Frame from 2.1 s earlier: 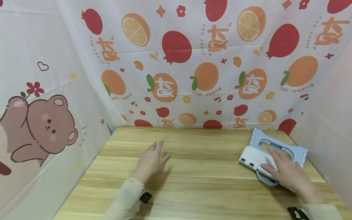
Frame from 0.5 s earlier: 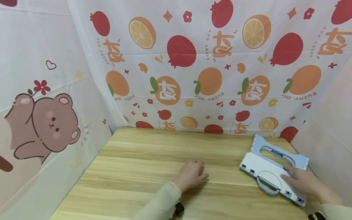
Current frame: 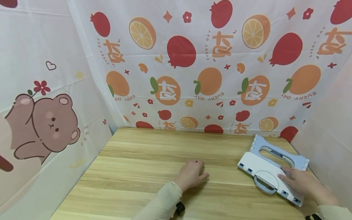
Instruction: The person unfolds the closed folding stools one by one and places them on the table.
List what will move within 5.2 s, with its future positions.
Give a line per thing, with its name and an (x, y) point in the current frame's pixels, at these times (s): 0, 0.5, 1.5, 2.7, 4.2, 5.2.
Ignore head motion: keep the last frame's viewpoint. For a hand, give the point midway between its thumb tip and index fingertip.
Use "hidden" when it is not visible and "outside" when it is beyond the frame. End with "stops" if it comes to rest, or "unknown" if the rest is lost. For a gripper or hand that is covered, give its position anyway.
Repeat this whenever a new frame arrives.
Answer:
blue and white folding stool: (273, 169) (264, 169) (235, 172) (203, 173) (194, 174) (186, 169)
left hand: (197, 172) (197, 171) (190, 166) (163, 160) (161, 165) (155, 152)
right hand: (271, 173) (262, 174) (231, 181) (193, 190) (198, 193) (189, 188)

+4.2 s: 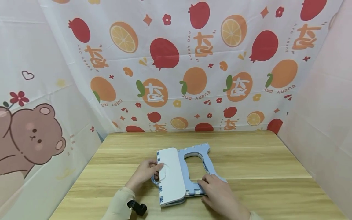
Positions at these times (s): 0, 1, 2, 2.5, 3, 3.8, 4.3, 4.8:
blue and white folding stool: (185, 174) (177, 169) (179, 150) (185, 152) (188, 152) stops
left hand: (152, 168) (145, 155) (150, 132) (161, 134) (171, 144) (178, 161) (180, 163) (180, 164)
right hand: (191, 192) (181, 187) (181, 178) (182, 173) stops

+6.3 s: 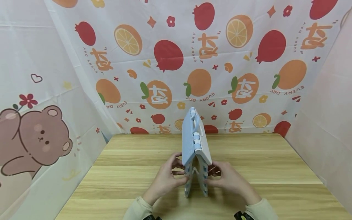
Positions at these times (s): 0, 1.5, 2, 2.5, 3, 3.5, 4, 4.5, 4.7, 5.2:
blue and white folding stool: (195, 154) (200, 155) stops
left hand: (179, 166) (176, 167) (175, 168) (174, 168) (174, 169) (163, 145) (177, 134) (183, 139) unknown
right hand: (194, 176) (207, 177) (209, 177) (210, 178) (210, 178) (221, 153) (208, 139) (201, 142) stops

